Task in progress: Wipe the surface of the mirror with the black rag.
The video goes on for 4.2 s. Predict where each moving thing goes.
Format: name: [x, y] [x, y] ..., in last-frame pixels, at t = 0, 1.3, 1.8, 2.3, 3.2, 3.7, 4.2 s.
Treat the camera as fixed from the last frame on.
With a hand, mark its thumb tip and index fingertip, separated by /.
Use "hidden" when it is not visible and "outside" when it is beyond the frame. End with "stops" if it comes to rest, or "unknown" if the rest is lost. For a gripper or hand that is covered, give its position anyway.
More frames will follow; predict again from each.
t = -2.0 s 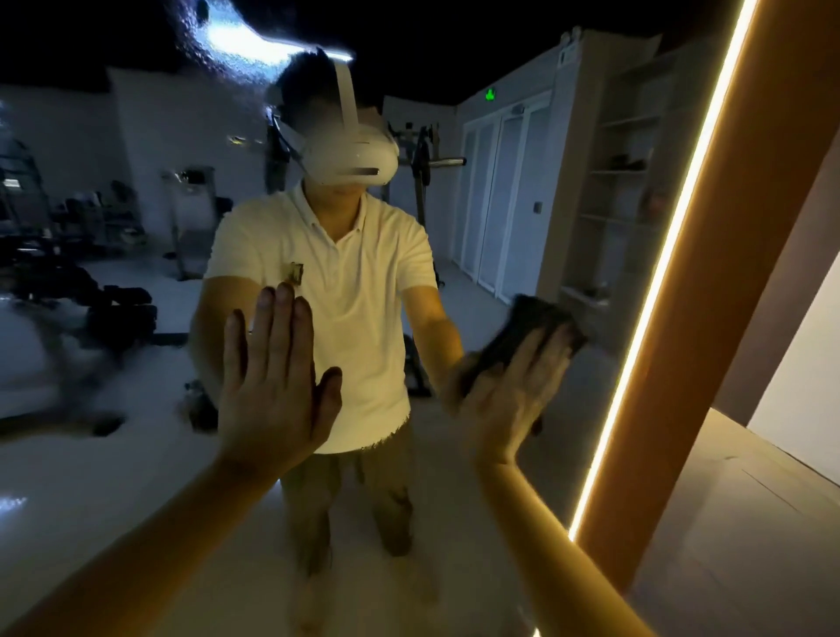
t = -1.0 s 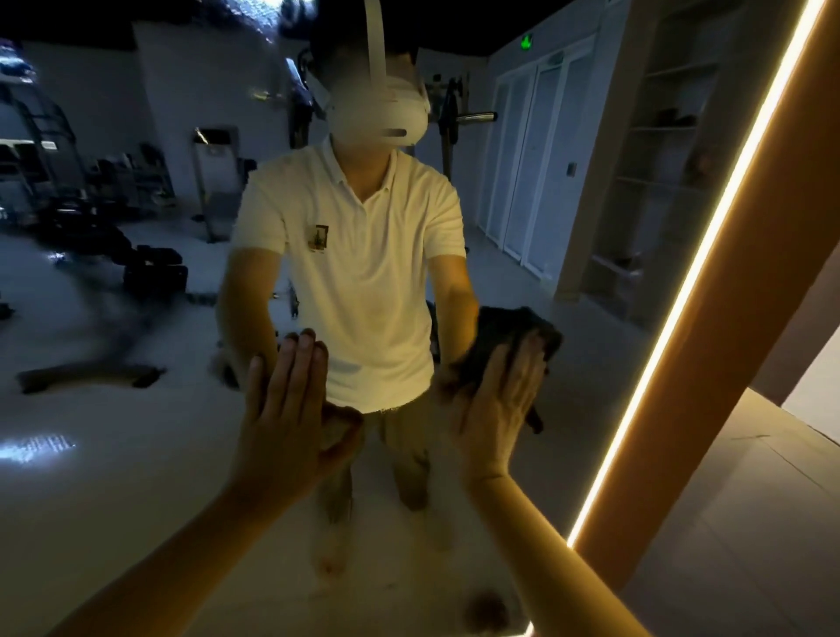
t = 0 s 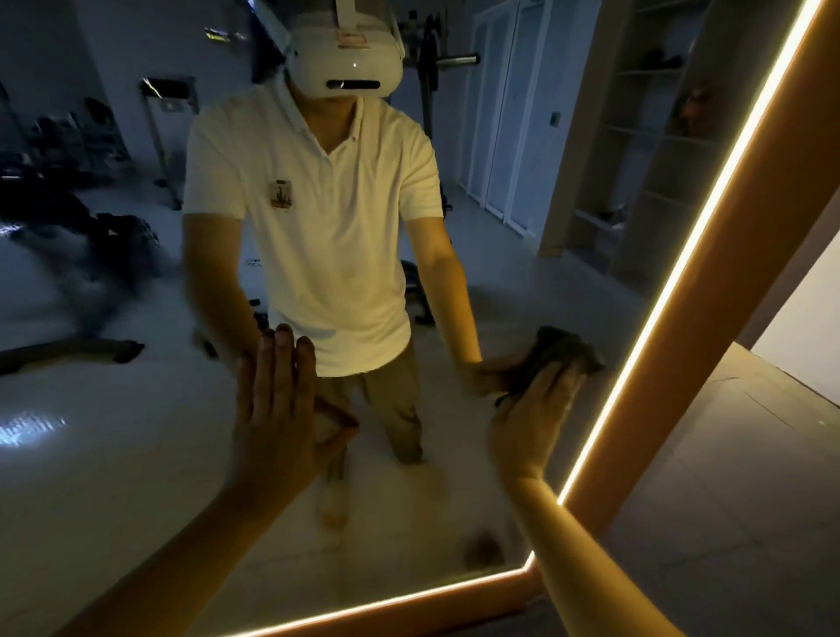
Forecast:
black rag: [551, 360] [413, 395] [545, 268] [280, 304] outside outside outside
left hand: [357, 417]/[298, 338] [357, 419]/[298, 342] [341, 430]/[299, 342] [161, 282]/[104, 192] outside outside outside
right hand: [519, 391]/[557, 356] [392, 424]/[385, 391] [507, 279]/[530, 241] [270, 344]/[227, 316] outside outside outside

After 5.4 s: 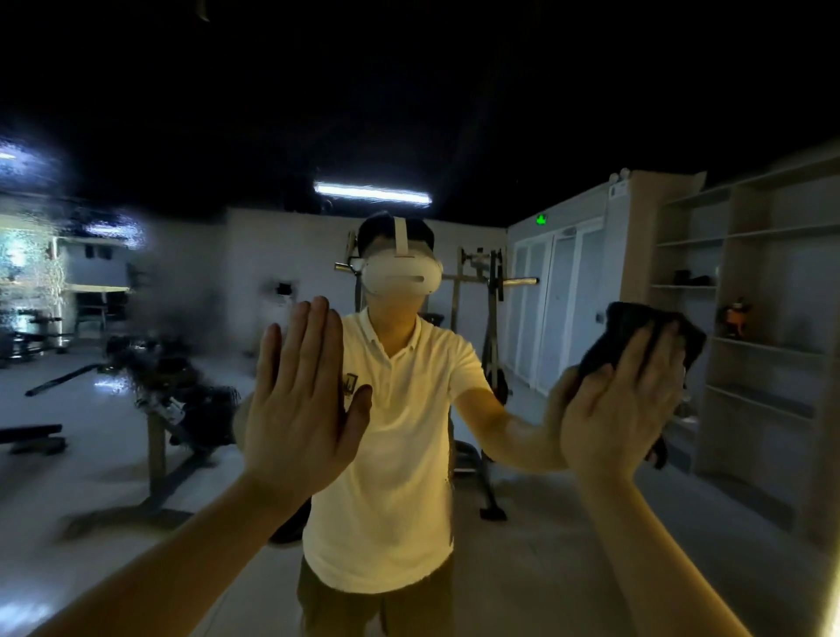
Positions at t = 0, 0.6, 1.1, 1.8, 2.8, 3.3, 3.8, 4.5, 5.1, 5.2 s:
black rag: [638, 344] [429, 393] [591, 421] [499, 475] [395, 542] [600, 566] [332, 621] outside outside outside
left hand: [364, 385]/[325, 313] [332, 438]/[313, 374] [360, 451]/[322, 384] [345, 529]/[314, 464] [323, 617]/[299, 541] [342, 618]/[298, 539] outside/[270, 600] outside/[348, 588] outside/[305, 609] outside/[261, 601]
right hand: [612, 363]/[653, 329] [414, 435]/[410, 378] [562, 439]/[599, 404] [477, 510]/[480, 461] [389, 581]/[369, 538] [581, 580]/[623, 555] outside/[292, 627] outside outside outside

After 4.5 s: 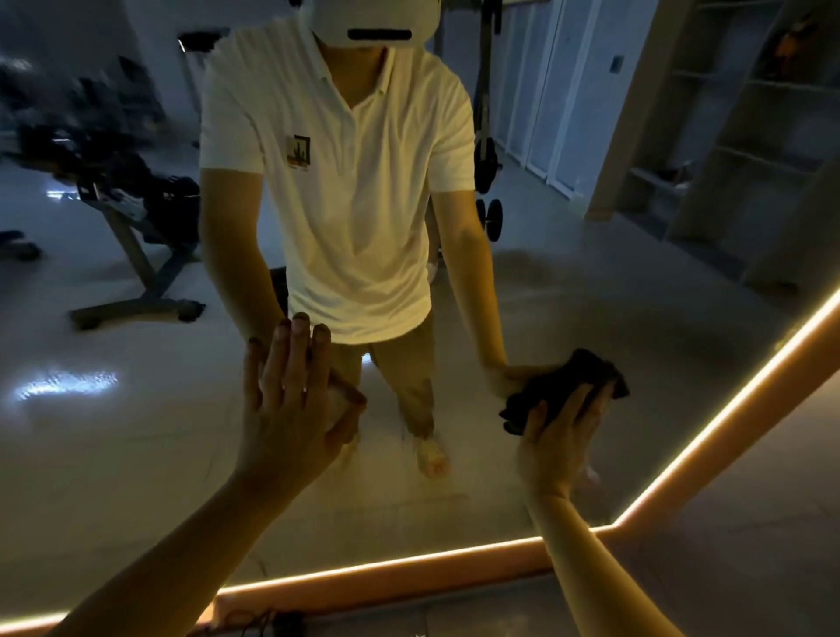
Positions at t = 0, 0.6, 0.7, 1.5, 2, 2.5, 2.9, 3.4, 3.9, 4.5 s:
black rag: [567, 389] [350, 383] [438, 374] [241, 401] [388, 335] [109, 398] [321, 291] [50, 292] [316, 125] [28, 52]
left hand: [363, 394]/[315, 326] [278, 406]/[267, 346] [241, 413]/[217, 343] [190, 407]/[110, 324] [193, 410]/[120, 326] [21, 395]/outside [82, 372]/outside outside [5, 245]/outside outside
right hand: [545, 400]/[588, 380] [345, 418]/[336, 389] [415, 404]/[435, 364] [243, 444]/[216, 408] [366, 382]/[387, 329] [98, 436]/[63, 403] [293, 337]/[323, 279] [46, 350]/outside [271, 165]/[342, 88] [15, 126]/outside

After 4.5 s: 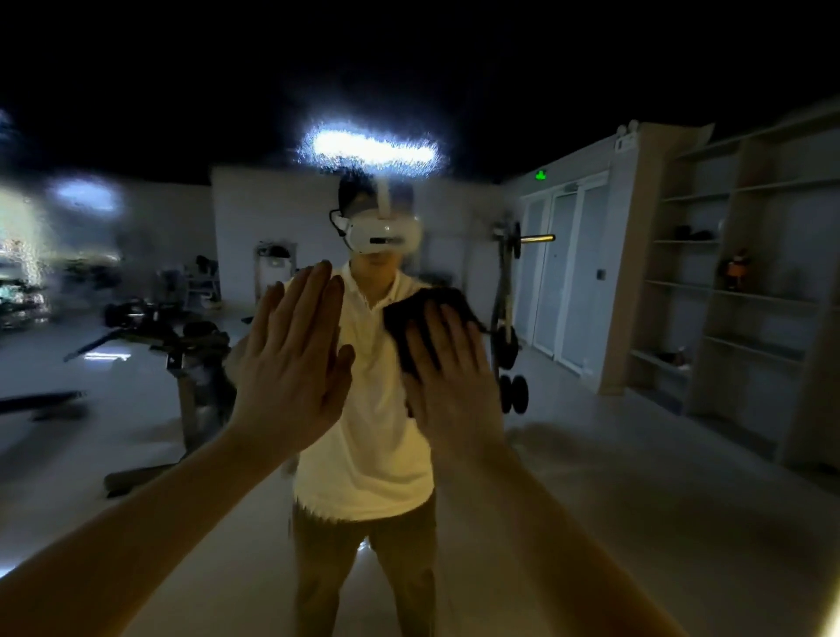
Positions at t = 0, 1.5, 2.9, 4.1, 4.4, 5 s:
black rag: [434, 331] [357, 164] [517, 69] [294, 146] [285, 245] [384, 217]
left hand: [346, 345]/[325, 279] [307, 227]/[277, 144] [330, 189]/[261, 95] [210, 250]/[173, 174] [227, 300]/[179, 225] [247, 306]/[185, 228]
right hand: [410, 362]/[414, 317] [329, 206]/[328, 150] [485, 68]/[525, 21] [261, 187]/[274, 123] [274, 285]/[265, 229] [350, 244]/[377, 194]

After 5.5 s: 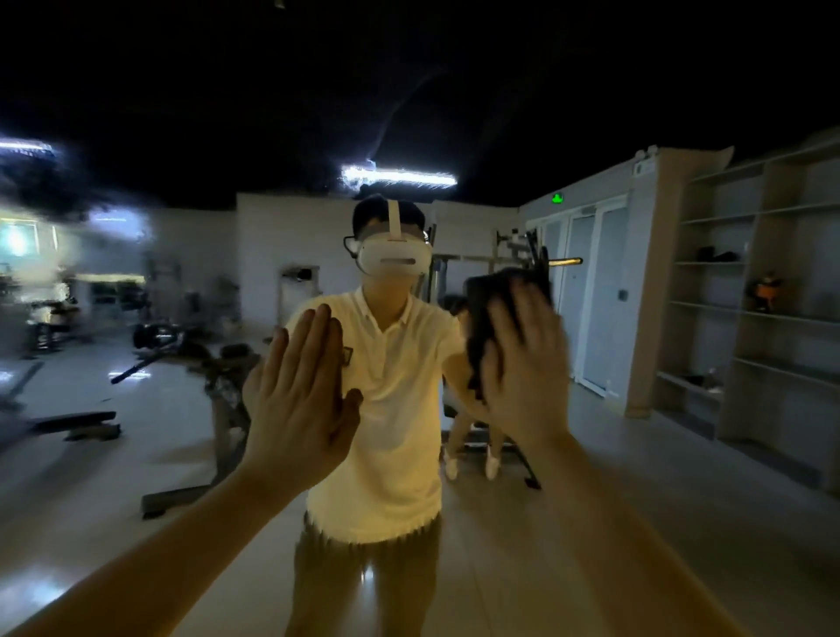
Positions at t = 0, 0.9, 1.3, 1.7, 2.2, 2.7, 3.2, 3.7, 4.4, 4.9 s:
black rag: [507, 315] [541, 362] [515, 371] [340, 464] [586, 434] [336, 511] [576, 508] [350, 542] [531, 556] [378, 605]
left hand: [356, 389]/[331, 323] [373, 419]/[328, 355] [364, 421]/[330, 359] [287, 489]/[274, 432] [372, 497]/[321, 435] [295, 542]/[277, 481] [363, 559]/[315, 495] [322, 582]/[303, 510] [353, 619]/[320, 541] outside/[315, 564]
right hand: [492, 337]/[502, 295] [501, 391]/[539, 346] [488, 395]/[522, 352] [330, 503]/[305, 460] [576, 452]/[605, 419] [320, 557]/[310, 505] [561, 531]/[588, 500] [327, 583]/[323, 537] [505, 582]/[533, 542] outside/[349, 612]

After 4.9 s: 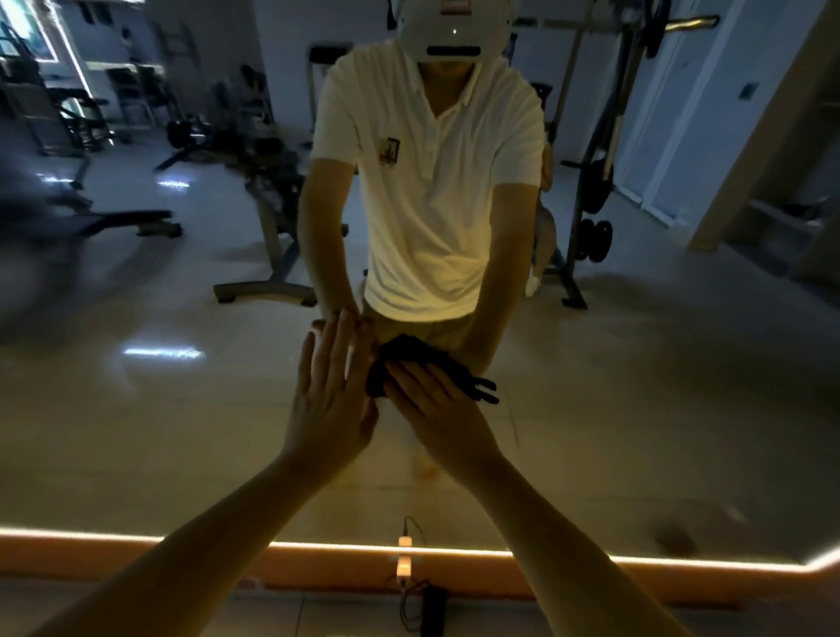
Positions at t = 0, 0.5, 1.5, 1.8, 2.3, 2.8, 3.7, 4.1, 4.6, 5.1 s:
black rag: [420, 368] [552, 418] [460, 145] [169, 36] outside outside outside outside [155, 91] [397, 104]
left hand: [374, 387]/[356, 326] [395, 396]/[363, 326] [234, 279]/[184, 177] [115, 174]/[100, 100] outside outside outside outside [71, 138]/outside [123, 151]/outside
right hand: [414, 397]/[392, 370] [521, 432]/[568, 414] [427, 179]/[482, 112] [166, 86]/outside outside outside outside [270, 5]/outside [154, 150]/[126, 69] [357, 126]/[419, 67]

